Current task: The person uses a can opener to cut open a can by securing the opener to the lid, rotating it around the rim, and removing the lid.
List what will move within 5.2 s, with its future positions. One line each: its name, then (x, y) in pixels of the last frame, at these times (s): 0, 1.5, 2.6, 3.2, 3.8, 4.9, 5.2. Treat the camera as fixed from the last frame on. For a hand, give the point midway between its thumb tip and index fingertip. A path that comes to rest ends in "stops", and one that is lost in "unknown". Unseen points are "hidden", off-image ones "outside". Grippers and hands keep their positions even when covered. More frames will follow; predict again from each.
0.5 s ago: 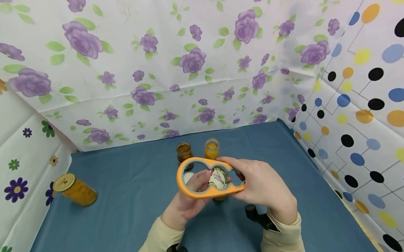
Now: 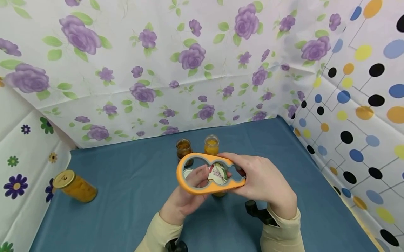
orange and gray jar opener: (210, 174) (232, 148) (231, 153) (230, 153) (222, 153) (224, 152) (225, 151)
white lid with colorful print: (218, 174) hidden (228, 211) stops
left hand: (214, 165) (231, 214) (224, 206) (223, 211) (117, 174) (78, 174) (79, 175)
right hand: (218, 170) (239, 154) (238, 158) (236, 159) (228, 158) (232, 154) (232, 153)

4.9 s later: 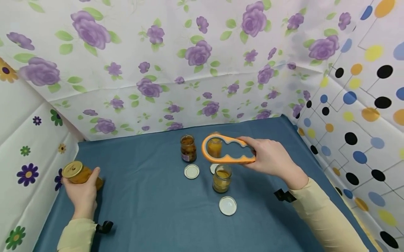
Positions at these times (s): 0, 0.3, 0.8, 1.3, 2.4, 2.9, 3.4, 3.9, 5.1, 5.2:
orange and gray jar opener: (228, 149) (228, 149) (230, 150) (230, 150) (221, 151) (190, 167) (187, 175) (184, 175) (189, 182) (189, 183)
tall glass jar of orange preserves: (83, 176) (83, 176) (83, 176) (83, 176) (114, 175) (182, 180) (194, 187) hidden hidden hidden
gold metal lid: (73, 169) (72, 169) (73, 169) (72, 169) (107, 166) (180, 171) (195, 173) (192, 174) (197, 179) (197, 180)
left hand: (86, 166) (87, 167) (86, 167) (85, 167) (123, 166) (188, 172) (202, 175) (200, 175) (207, 184) (208, 184)
right hand: (236, 151) (236, 151) (236, 151) (236, 152) (228, 152) (201, 161) (196, 170) (196, 174) (202, 181) (202, 181)

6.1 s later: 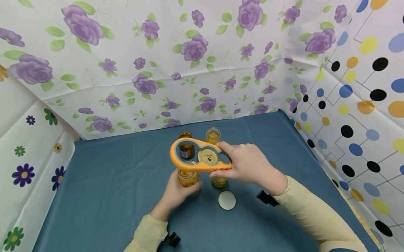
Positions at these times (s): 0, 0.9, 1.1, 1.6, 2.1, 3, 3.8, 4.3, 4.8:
orange and gray jar opener: (199, 155) (203, 150) (202, 151) (202, 152) (199, 152) (186, 167) (193, 175) (195, 177) (204, 163)
gold metal lid: (208, 157) (210, 154) (210, 154) (209, 155) (207, 155) (194, 168) (201, 174) (201, 176) (195, 176)
left hand: (198, 174) (198, 170) (198, 171) (194, 168) (159, 151) (187, 162) (197, 166) (198, 169) (193, 167)
right hand: (211, 162) (213, 159) (213, 160) (212, 160) (210, 159) (196, 173) (202, 174) (203, 175) (211, 165)

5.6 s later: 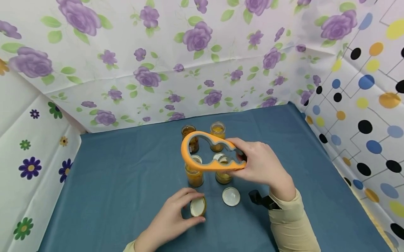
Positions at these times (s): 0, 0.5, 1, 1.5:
orange and gray jar opener: (213, 152) (213, 151) (214, 147) (257, 141)
left hand: (204, 205) (203, 204) (201, 205) (180, 192)
right hand: (220, 157) (219, 157) (222, 155) (259, 153)

